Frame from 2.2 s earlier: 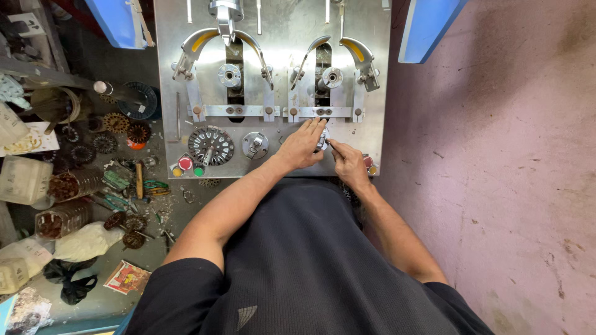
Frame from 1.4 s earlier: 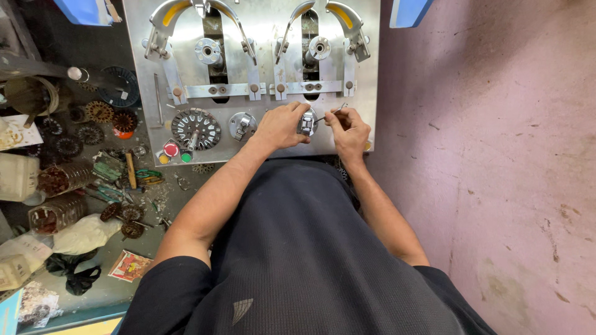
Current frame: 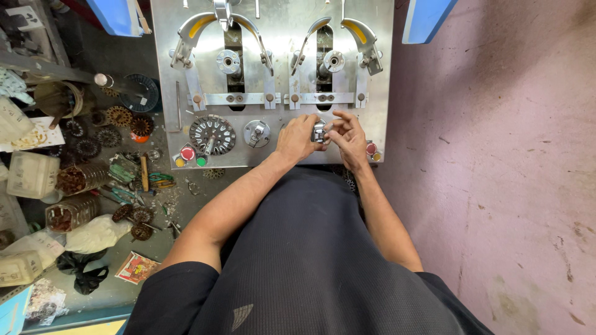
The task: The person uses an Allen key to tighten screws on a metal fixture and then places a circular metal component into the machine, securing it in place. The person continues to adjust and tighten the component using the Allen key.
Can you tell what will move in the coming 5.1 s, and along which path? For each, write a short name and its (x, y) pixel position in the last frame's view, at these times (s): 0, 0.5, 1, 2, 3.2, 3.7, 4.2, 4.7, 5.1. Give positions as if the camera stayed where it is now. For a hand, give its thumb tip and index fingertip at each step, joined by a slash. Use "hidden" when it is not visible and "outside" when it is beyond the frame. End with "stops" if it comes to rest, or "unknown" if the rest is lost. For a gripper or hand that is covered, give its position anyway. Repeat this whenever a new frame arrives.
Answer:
Allen key: (333, 131) (334, 129) (336, 129) (352, 126) (339, 122) (335, 126) (341, 122) (348, 119) (358, 61)
left hand: (326, 148)/(317, 122) (324, 151)/(317, 122) (325, 151)/(316, 123) (336, 126)/(322, 111) (328, 140)/(323, 112) (325, 143)/(324, 114) (324, 145)/(322, 116) (305, 136)/(303, 119) (308, 133)/(305, 118)
right hand: (331, 134)/(335, 117) (334, 127)/(331, 124) (339, 127)/(344, 126) (356, 122)/(360, 120) (338, 119)/(334, 114) (330, 121)/(338, 115) (344, 120)/(340, 116) (361, 114)/(357, 109) (364, 60)/(361, 52)

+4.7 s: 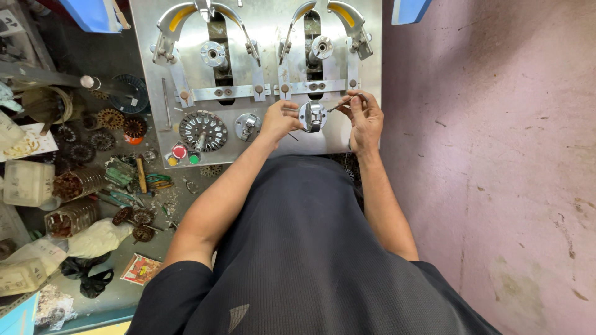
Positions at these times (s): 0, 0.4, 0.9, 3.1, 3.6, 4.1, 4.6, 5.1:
Allen key: (341, 104) (347, 42) (353, 31) hidden hidden outside (334, 130) (334, 128)
round metal fixture: (247, 127) (247, 127) (247, 127) (250, 102) (247, 104) (266, 112) (310, 128) (312, 132)
left hand: (300, 125)/(296, 107) (303, 122)/(299, 107) (305, 115)/(301, 111) (251, 122)/(244, 93) (254, 114)/(242, 93) (272, 113)/(265, 100) (317, 133)/(310, 119) (304, 134)/(309, 115)
right hand: (354, 98)/(349, 93) (354, 40)/(350, 32) (359, 31)/(356, 23) unknown

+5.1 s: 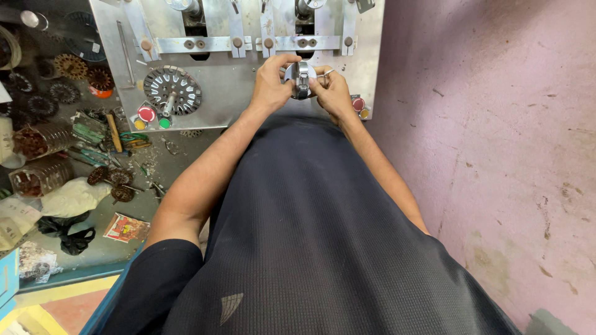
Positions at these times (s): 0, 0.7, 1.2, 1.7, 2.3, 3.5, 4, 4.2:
Allen key: (325, 74) (339, 51) outside (342, 61) (329, 61) (330, 56) (332, 57) (336, 76)
left hand: (291, 80)/(297, 58) (293, 64)/(290, 46) outside (286, 75)/(281, 74) (289, 74)/(287, 72) (291, 74)/(306, 52) (311, 89)/(307, 56) (312, 91)/(305, 59)
right hand: (308, 77)/(307, 72) (318, 53)/(322, 47) outside (321, 73)/(321, 70) (314, 74)/(316, 71) (314, 76)/(316, 66) (317, 74)/(322, 62) (333, 71)/(331, 63)

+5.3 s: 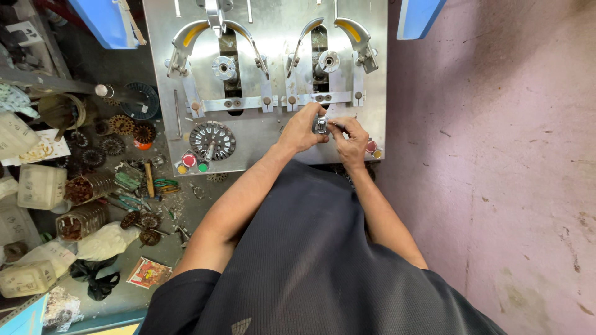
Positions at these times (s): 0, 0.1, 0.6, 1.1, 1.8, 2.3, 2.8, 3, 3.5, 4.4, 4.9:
Allen key: (337, 128) (336, 126) (337, 127) (338, 129) (342, 119) (349, 133) (339, 128) (334, 122) stops
left hand: (328, 141)/(321, 114) (328, 140)/(321, 114) (329, 141)/(321, 114) (329, 143)/(322, 116) (330, 147)/(316, 121) (331, 141)/(308, 136) (329, 140)/(317, 119) stops
right hand: (330, 125)/(333, 121) (328, 126)/(334, 121) (329, 127)/(333, 122) (332, 130)/(333, 122) (345, 125)/(347, 118) (354, 132)/(353, 127) (342, 125)/(339, 122) (334, 123)/(333, 120) (325, 125)/(333, 116) (333, 123)/(331, 116) (331, 127)/(333, 118)

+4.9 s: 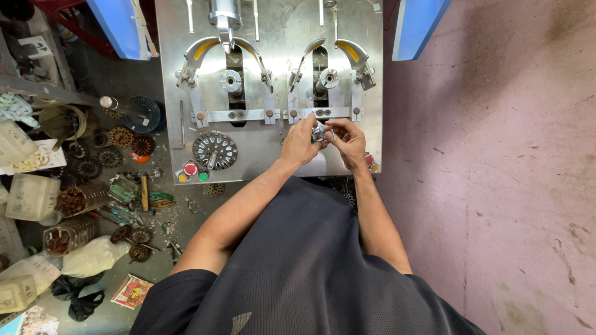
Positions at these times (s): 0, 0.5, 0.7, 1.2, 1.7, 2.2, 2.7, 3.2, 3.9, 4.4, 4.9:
Allen key: (332, 130) (332, 130) (337, 129) (334, 134) (331, 132) (330, 130) (328, 132) (352, 121) (336, 138) (334, 137) (337, 141)
left hand: (326, 146)/(314, 125) (325, 146)/(314, 126) (325, 146)/(315, 125) (325, 149)/(317, 127) (323, 150)/(324, 129) (323, 150)/(324, 129) (322, 152)/(323, 130) (328, 148)/(314, 137) (321, 154)/(320, 126) stops
right hand: (327, 135)/(329, 126) (332, 130)/(331, 126) (337, 132)/(335, 126) (333, 135)/(329, 134) (335, 135)/(329, 133) (337, 134)/(328, 132) (342, 136)/(326, 130) (355, 115)/(354, 112) (337, 136)/(336, 132) (331, 135)/(331, 131) (337, 142)/(333, 135)

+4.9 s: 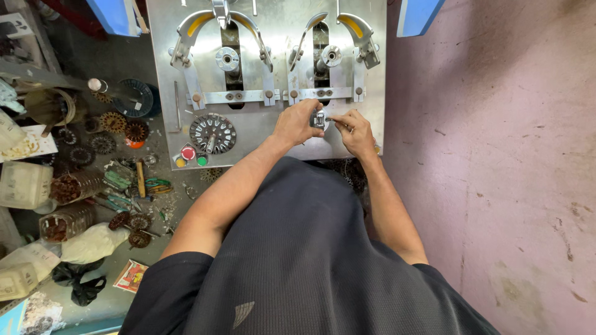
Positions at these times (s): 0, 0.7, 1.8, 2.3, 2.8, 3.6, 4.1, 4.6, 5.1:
Allen key: (334, 121) (332, 121) (340, 125) (343, 120) (348, 138) (346, 130) (346, 129) (345, 129) (346, 135)
left hand: (322, 135)/(318, 107) (321, 139)/(325, 110) (325, 130)/(324, 105) (316, 115)/(315, 103) (318, 120)/(315, 102) (313, 116)/(308, 109) (314, 112)/(302, 105) stops
right hand: (334, 122)/(330, 114) (334, 124)/(328, 117) (335, 126)/(336, 123) (346, 126)/(345, 121) (324, 116)/(326, 116) stops

